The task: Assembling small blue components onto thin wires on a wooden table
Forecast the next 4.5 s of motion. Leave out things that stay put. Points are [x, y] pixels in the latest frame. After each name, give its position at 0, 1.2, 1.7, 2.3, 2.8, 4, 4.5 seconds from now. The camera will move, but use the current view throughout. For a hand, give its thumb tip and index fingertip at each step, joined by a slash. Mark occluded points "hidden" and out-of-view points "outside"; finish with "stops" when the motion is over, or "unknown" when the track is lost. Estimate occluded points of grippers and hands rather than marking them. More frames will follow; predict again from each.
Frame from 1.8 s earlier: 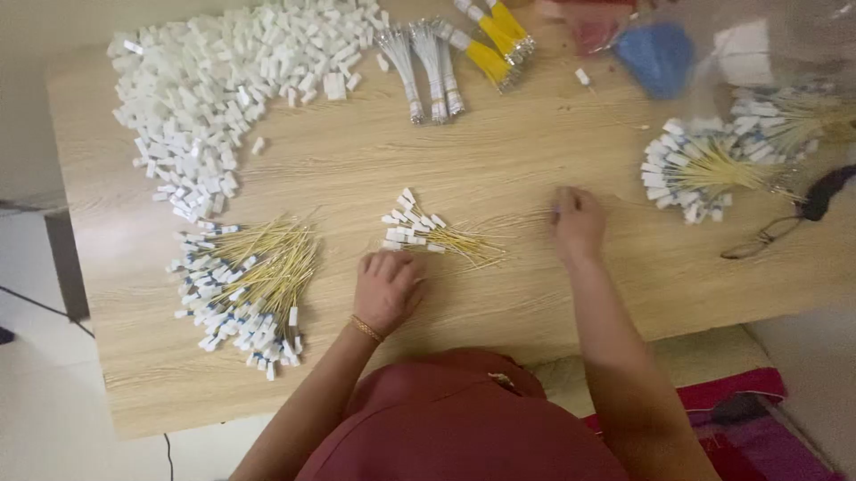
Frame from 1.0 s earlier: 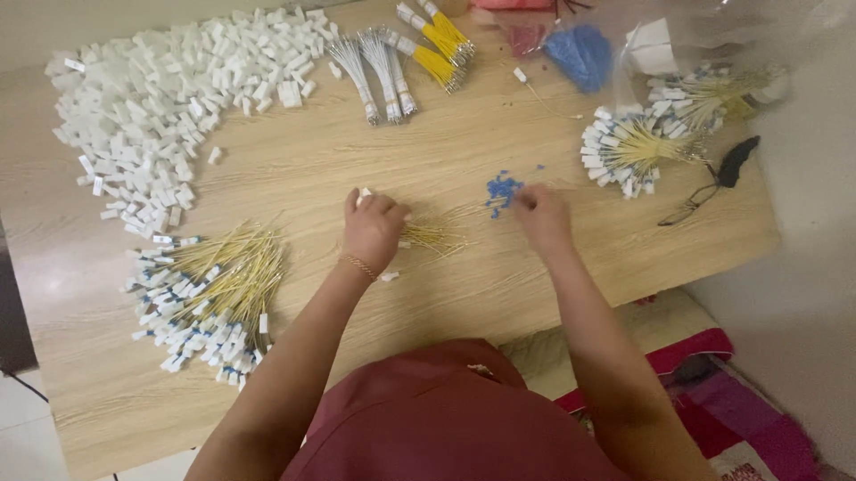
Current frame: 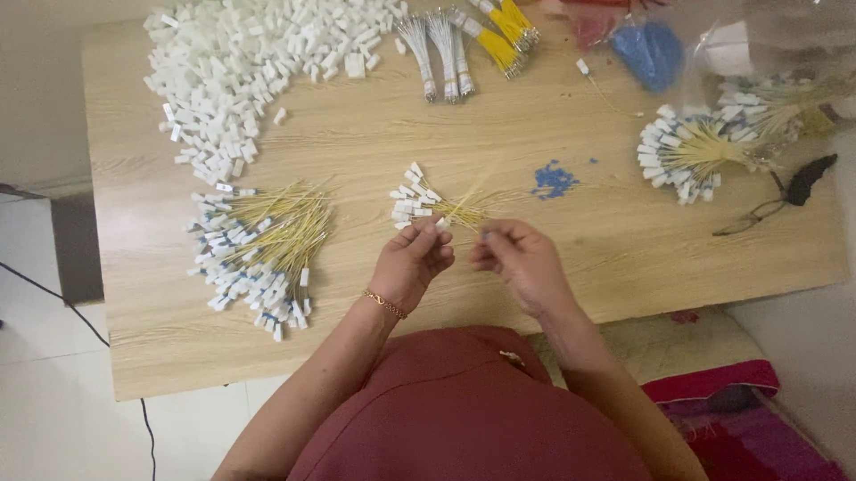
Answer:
yellow wire with white connector: [443, 223] [446, 242] [444, 244] [425, 297] [426, 306] stops
yellow wire with white connector: hidden [438, 231] [438, 231] [438, 231] [426, 246] [446, 245] [447, 243]
left hand: [434, 227]/[439, 220] [441, 247]/[446, 234] [437, 247]/[443, 238] [428, 284]/[426, 279] [427, 260]/[426, 250] [440, 252]/[442, 242] [446, 250]/[447, 238]
right hand: [487, 238]/[480, 229] [454, 234]/[451, 231] [454, 254]/[445, 239] [544, 212]/[550, 206] [534, 200]/[536, 202] [456, 248]/[449, 238] [459, 243]/[455, 231]

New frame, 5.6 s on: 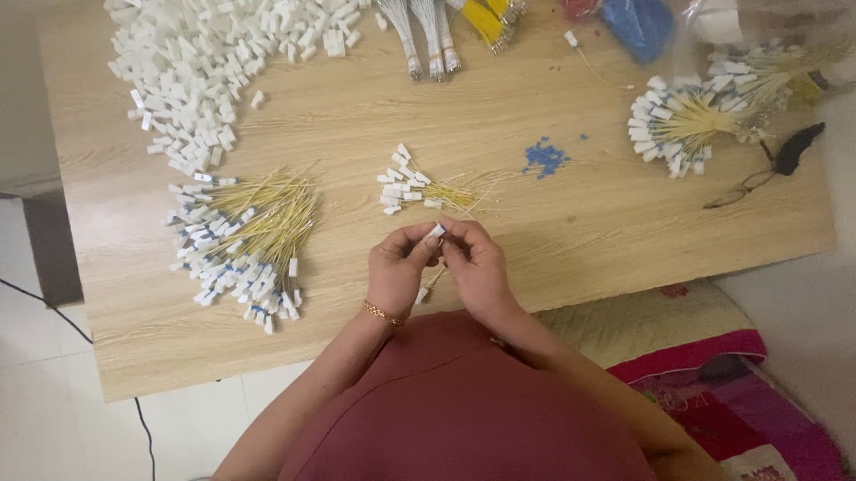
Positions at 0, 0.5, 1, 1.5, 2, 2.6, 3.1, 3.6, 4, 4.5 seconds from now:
yellow wire with white connector: [437, 231] [418, 258] stops
yellow wire with white connector: hidden hidden hidden [432, 204] [429, 230] [441, 238] [439, 237] [438, 235] [432, 239] [398, 261]
left hand: [435, 237]/[433, 227] [426, 262]/[419, 249] [422, 214]/[422, 215] [426, 205]/[432, 199] [422, 227]/[428, 225] [432, 239]/[441, 232] [426, 236]/[436, 232] [425, 237]/[435, 234] [420, 237]/[429, 236] [412, 192]/[417, 185]
right hand: [446, 240]/[440, 221] [486, 245]/[485, 237] [534, 187]/[534, 183] [525, 175]/[526, 175] [459, 221]/[460, 222] [449, 229]/[451, 230] [450, 235]/[449, 226] [449, 239]/[443, 225] [442, 256]/[434, 231] [560, 203]/[564, 194]

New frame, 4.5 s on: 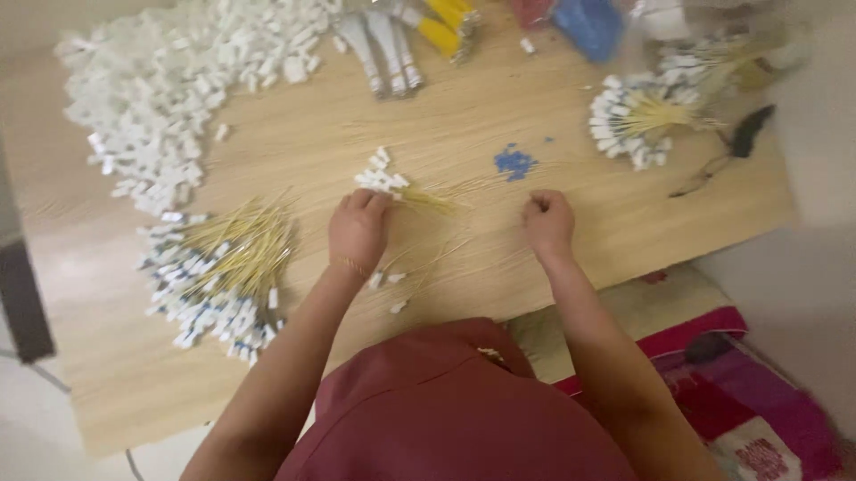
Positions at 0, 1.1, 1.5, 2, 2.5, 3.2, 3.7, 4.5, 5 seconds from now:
yellow wire with white connector: hidden [390, 190] [404, 211] [423, 226] [417, 225] [392, 258] stops
yellow wire with white connector: hidden hidden hidden hidden hidden hidden hidden [391, 211] [409, 221]
left hand: [384, 208]/[389, 201] [392, 201]/[386, 188] [402, 218]/[402, 203] [424, 234]/[416, 219] [416, 232]/[412, 218] [395, 220]/[396, 217] [406, 184]/[405, 189] [390, 224]/[395, 208] [410, 227]/[410, 213]
right hand: [532, 205]/[535, 196] [506, 190]/[510, 188] [453, 219]/[456, 210] [429, 219]/[430, 210] [424, 238]/[422, 215] [493, 217]/[496, 199] [532, 187]/[529, 180] [498, 193]/[507, 193] [449, 220]/[447, 205]

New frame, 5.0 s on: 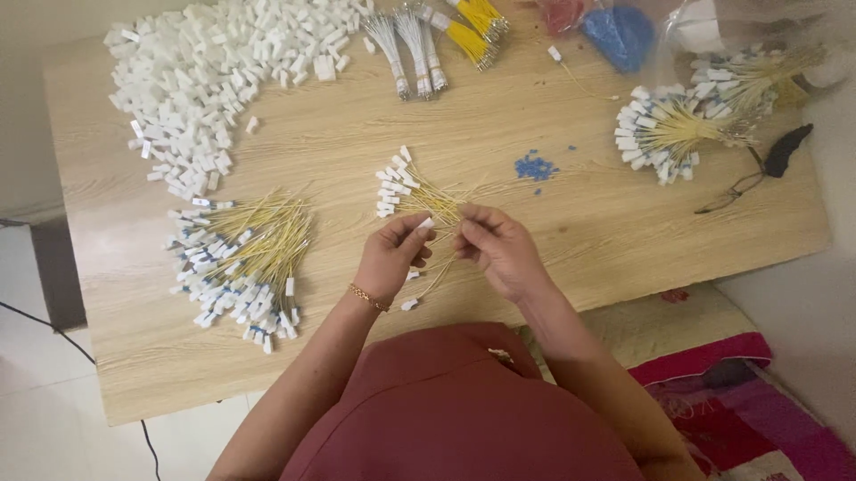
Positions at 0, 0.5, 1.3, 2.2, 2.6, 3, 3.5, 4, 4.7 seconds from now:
yellow wire with white connector: [425, 224] [423, 227] [434, 232] [443, 235] [419, 268] [416, 289] stops
yellow wire with white connector: hidden hidden hidden hidden hidden hidden [391, 210] [394, 203] [428, 229]
small blue component: [461, 223] [457, 226] [452, 230] [448, 238] hidden hidden hidden hidden hidden
left hand: [426, 230]/[427, 216] [425, 233]/[427, 221] [434, 239]/[435, 226] [439, 242]/[442, 228] [424, 272]/[422, 262] [394, 252]/[391, 238] [391, 218]/[391, 205] [391, 210]/[394, 203] [428, 238]/[432, 227]
right hand: [465, 227]/[464, 211] [460, 228]/[452, 218] [453, 235]/[455, 224] [452, 241]/[447, 227] [452, 271]/[448, 260] [431, 236]/[429, 236] [538, 204]/[541, 201] [539, 196]/[540, 194] [441, 226]/[439, 218]

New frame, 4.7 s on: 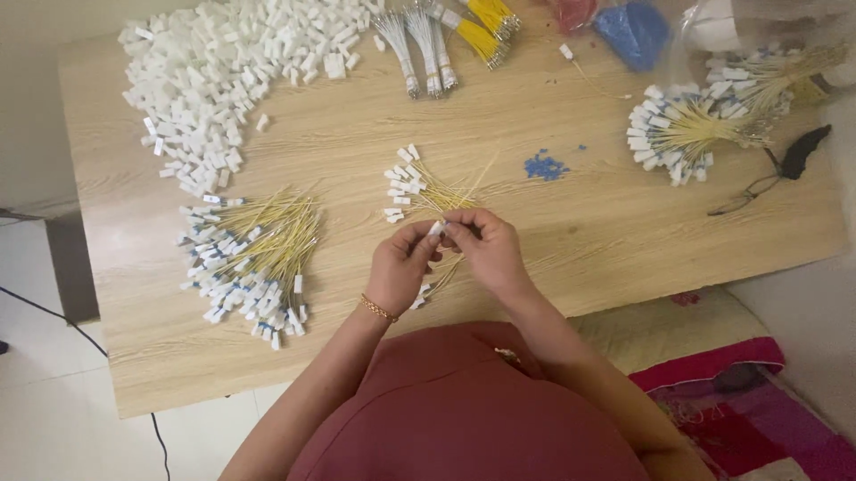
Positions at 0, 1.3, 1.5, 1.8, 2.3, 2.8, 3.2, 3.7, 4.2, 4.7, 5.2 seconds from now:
yellow wire with white connector: [436, 228] [438, 232] [436, 238] [407, 256] [426, 264] stops
yellow wire with white connector: hidden hidden hidden hidden hidden hidden hidden [408, 198] [431, 229] [437, 233] [432, 241]
left hand: [436, 237]/[440, 227] [434, 241]/[439, 231] [433, 245]/[438, 235] [423, 260]/[419, 246] [423, 197]/[424, 186] [426, 198]/[426, 192] [426, 194]/[424, 192] [398, 203]/[403, 189] [437, 237]/[431, 218] [445, 241]/[440, 224] [435, 247]/[434, 235]
right hand: [449, 225]/[447, 217] [443, 246]/[438, 224] [443, 252]/[437, 233] [484, 242]/[479, 230] [578, 209]/[582, 201] [587, 174]/[587, 168] [582, 155]/[586, 153] [515, 197]/[520, 190] [449, 238]/[448, 225] [450, 227]/[448, 219] [438, 254]/[431, 236]

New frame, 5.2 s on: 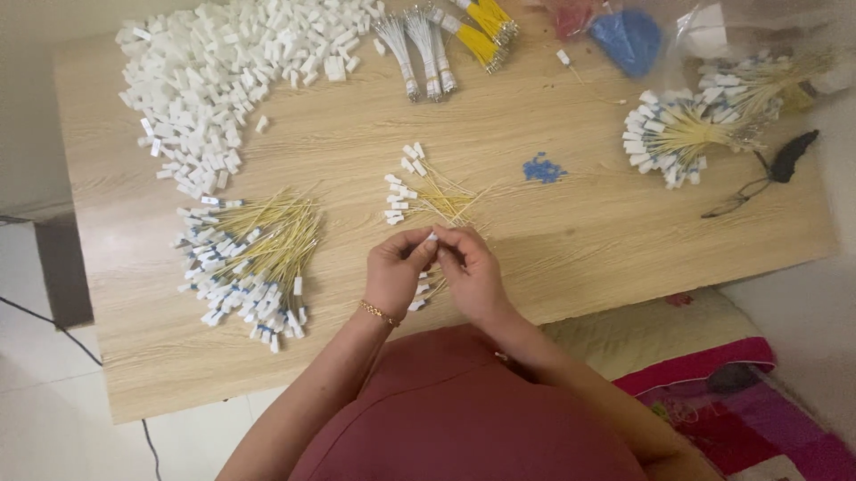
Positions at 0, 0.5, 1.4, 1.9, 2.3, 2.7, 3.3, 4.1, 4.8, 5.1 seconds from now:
yellow wire with white connector: [433, 237] [415, 273] stops
yellow wire with white connector: hidden hidden [397, 156] [406, 201] [419, 233] [432, 237] [433, 238] [419, 255] stops
left hand: [436, 243]/[435, 232] [411, 190]/[415, 180] [397, 140]/[401, 131] [411, 202]/[409, 205] [420, 237]/[419, 228] [435, 243]/[435, 230] [432, 244]/[436, 234] [418, 255]/[420, 247] [408, 188]/[407, 188] [415, 189]/[419, 180]
right hand: [440, 249]/[433, 231] [498, 239]/[497, 227] [563, 175]/[565, 170] [505, 208]/[503, 204] [445, 232]/[444, 224] [436, 233]/[438, 229] [439, 241]/[439, 232] [429, 269]/[425, 250] [579, 206]/[584, 196] [561, 174]/[565, 168]

